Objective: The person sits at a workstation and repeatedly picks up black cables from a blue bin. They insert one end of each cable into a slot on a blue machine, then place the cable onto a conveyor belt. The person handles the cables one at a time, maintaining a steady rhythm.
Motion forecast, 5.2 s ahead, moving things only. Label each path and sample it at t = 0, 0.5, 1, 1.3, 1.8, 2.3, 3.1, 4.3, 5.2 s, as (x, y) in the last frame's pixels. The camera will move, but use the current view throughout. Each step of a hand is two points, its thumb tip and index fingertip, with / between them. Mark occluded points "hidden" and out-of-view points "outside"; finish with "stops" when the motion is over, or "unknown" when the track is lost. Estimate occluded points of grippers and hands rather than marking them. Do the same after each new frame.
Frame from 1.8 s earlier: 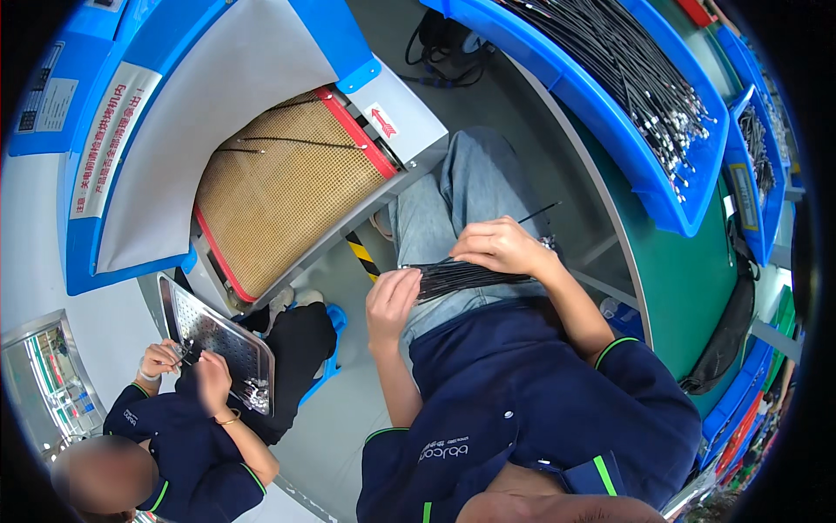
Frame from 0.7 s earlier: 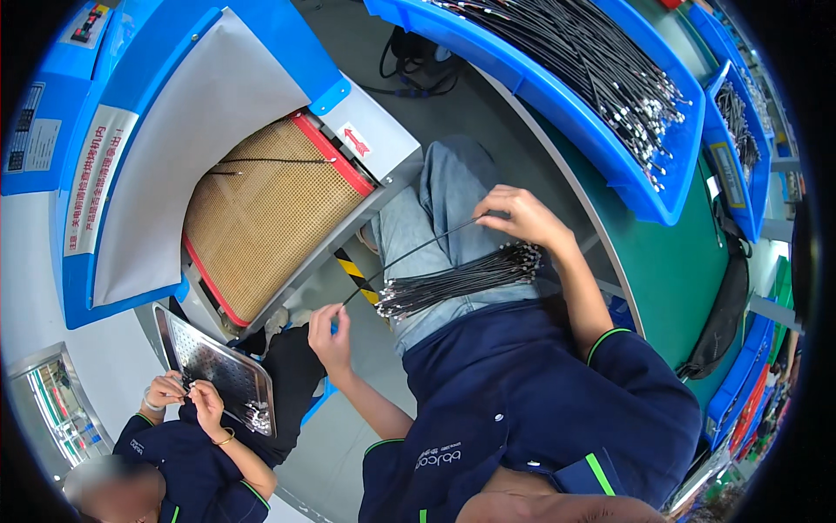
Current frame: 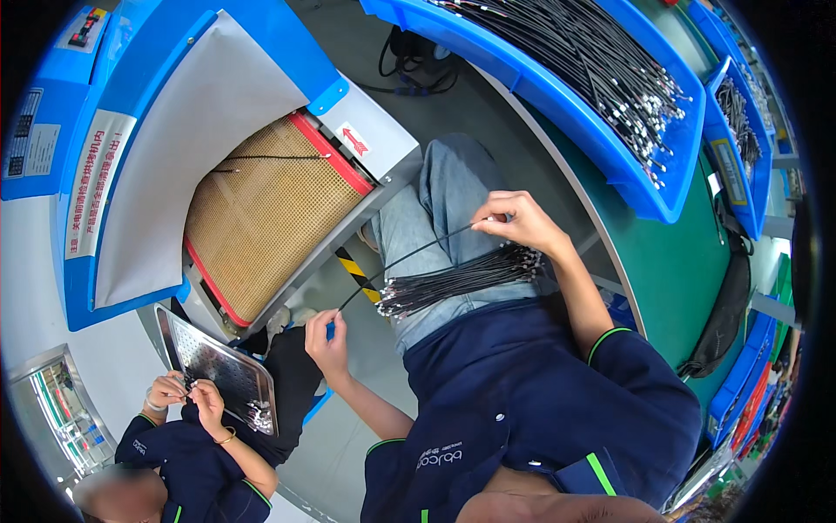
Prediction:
black cable with metal ends: (413, 254) (404, 266) (396, 269) (335, 247) (258, 192) (249, 181) (264, 181) stops
left hand: (336, 314)/(332, 312) (331, 317)/(327, 315) (330, 317)/(325, 315) (299, 281)/(296, 278) (241, 216)/(238, 215) (236, 209)/(227, 200) (384, 285)/(382, 271) (412, 275)/(405, 274) (409, 272)/(402, 271)
right hand: (477, 229)/(476, 223) (479, 241)/(482, 234) (482, 240)/(479, 236) (449, 217)/(449, 212) (366, 197)/(366, 189) (386, 203)/(383, 192) (457, 268)/(457, 261) (432, 267)/(429, 259) (430, 264)/(426, 258)

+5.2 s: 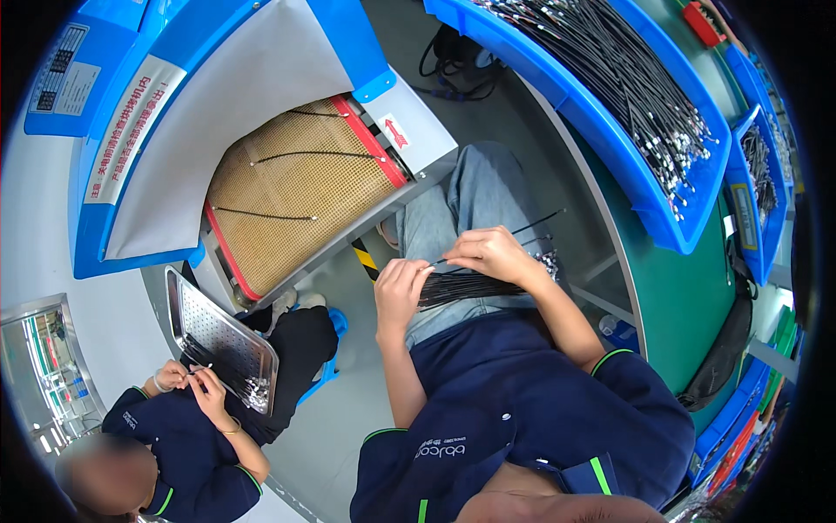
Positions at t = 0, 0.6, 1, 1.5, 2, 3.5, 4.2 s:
black cable with metal ends: (496, 238) (493, 238) (494, 240) (494, 241) (490, 245) (436, 244) (437, 245)
left hand: (430, 268)/(424, 266) (429, 264)/(423, 259) (430, 270)/(422, 259) (424, 270)/(422, 265) (424, 272)/(423, 267) (358, 290)/(354, 287) (352, 295)/(347, 291)
right hand: (453, 264)/(449, 257) (458, 258)/(456, 251) (458, 258)/(456, 252) (458, 260)/(457, 254) (458, 262)/(453, 256) (494, 227)/(494, 220) (498, 231)/(497, 225)

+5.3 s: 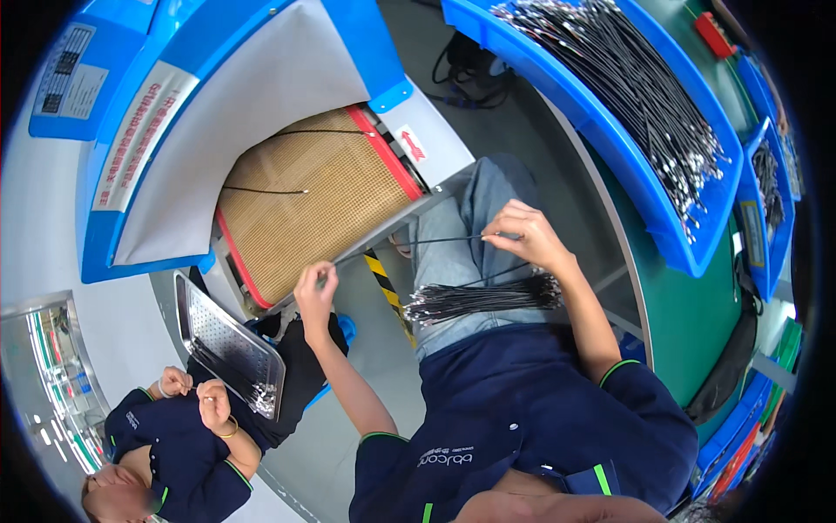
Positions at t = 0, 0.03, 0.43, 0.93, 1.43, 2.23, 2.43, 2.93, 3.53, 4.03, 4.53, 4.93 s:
black cable with metal ends: (408, 243) (398, 239) (326, 182) (316, 168) (349, 161) stops
black cable with metal ends: hidden hidden hidden hidden hidden (493, 260) (518, 256) (514, 252) (514, 252) (513, 253) (494, 255) (459, 253)
left hand: (332, 274)/(327, 270) (326, 266)/(322, 262) (280, 193)/(276, 189) (277, 180)/(273, 171) (395, 273)/(395, 263) (426, 287)/(423, 281) (441, 286)/(439, 280) (446, 283)/(445, 278) (447, 282)/(442, 271) (445, 283)/(444, 276) (421, 286)/(420, 281) (379, 295)/(377, 292)
right hand: (489, 241)/(490, 235) (483, 238)/(483, 231) (420, 213)/(422, 205) (427, 214)/(427, 202) (489, 281)/(485, 275) (495, 268)/(490, 261) (473, 280)/(467, 273) (472, 281)/(470, 272) (472, 273)/(472, 267) (471, 275)/(470, 269) (482, 266)/(477, 259) (509, 244)/(509, 236)

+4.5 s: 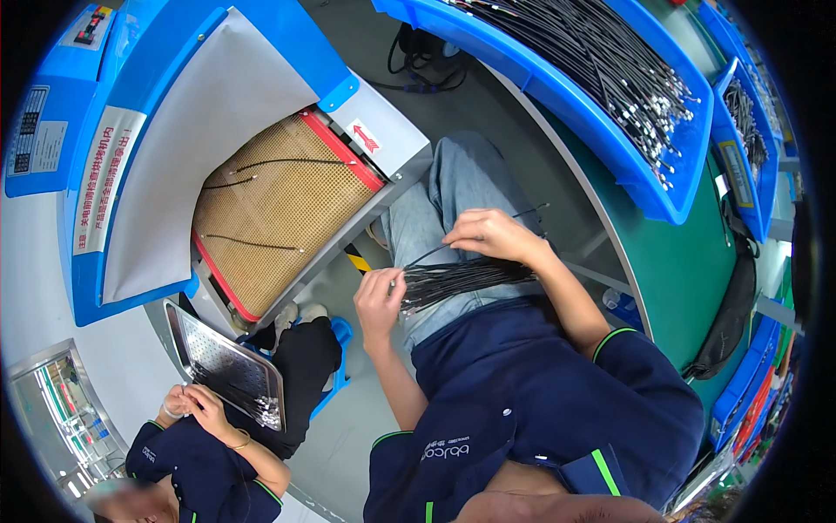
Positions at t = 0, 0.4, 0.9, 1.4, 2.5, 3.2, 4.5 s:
black cable with metal ends: (468, 234) (433, 239) (423, 241) (417, 247) (286, 214) (262, 188) (270, 184)
left hand: (399, 277)/(397, 271) (361, 292)/(357, 288) (348, 301)/(344, 297) (346, 304)/(342, 301) (265, 236)/(262, 233) (251, 211)/(246, 206) (405, 279)/(403, 275)
right hand: (457, 248)/(450, 241) (481, 221)/(481, 213) (480, 221)/(479, 215) (482, 229)/(483, 223) (406, 205)/(408, 197) (393, 197)/(391, 186) (465, 254)/(465, 250)

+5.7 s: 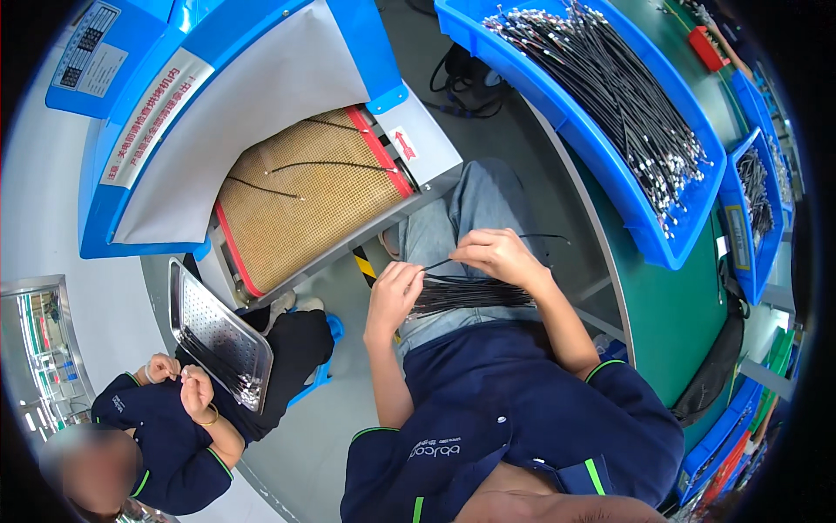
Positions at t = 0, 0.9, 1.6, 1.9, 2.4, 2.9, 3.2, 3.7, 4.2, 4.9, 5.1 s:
black cable with metal ends: (491, 242) (487, 242) (490, 245) (488, 247) (483, 251) (467, 247) (462, 248) (457, 256) (432, 251) (420, 253) (417, 251)
left hand: (421, 276)/(420, 270) (423, 274)/(418, 269) (425, 273)/(423, 267) (425, 274)/(423, 268) (422, 272)/(421, 267) (393, 268)/(386, 260) (412, 264)/(402, 252) (426, 259)/(424, 246) (389, 267)/(388, 259) (381, 269)/(381, 262) (382, 270)/(382, 263)
right hand: (461, 261)/(457, 256) (465, 260)/(458, 255) (462, 259)/(458, 253) (463, 262)/(458, 254) (464, 263)/(457, 255) (485, 250)/(485, 242) (473, 250)/(473, 243) (458, 260)/(460, 253) (481, 249)/(482, 243) (477, 249)/(475, 242) (473, 240)/(472, 230)

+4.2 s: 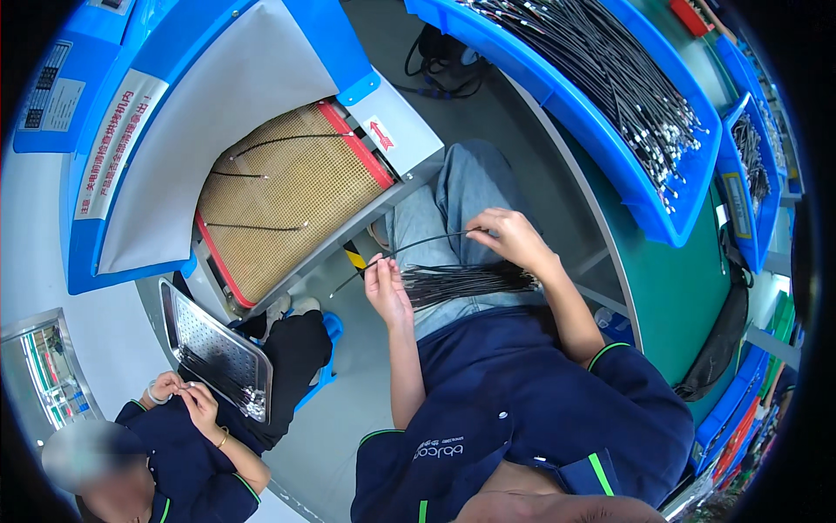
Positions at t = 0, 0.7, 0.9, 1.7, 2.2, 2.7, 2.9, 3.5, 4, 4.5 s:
black cable with metal ends: (421, 242) (408, 245) (405, 244) (399, 247) (398, 249) (395, 252) (394, 252) (346, 222) (301, 176) (304, 167)
right hand: (472, 236)/(472, 229) (467, 236)/(464, 229) (462, 227)/(460, 217) (463, 230)/(464, 221) (464, 234)/(467, 225) (467, 241)/(472, 234) (469, 241)/(471, 235) (479, 233)/(475, 214) (476, 251)/(467, 234) (472, 268)/(471, 256)

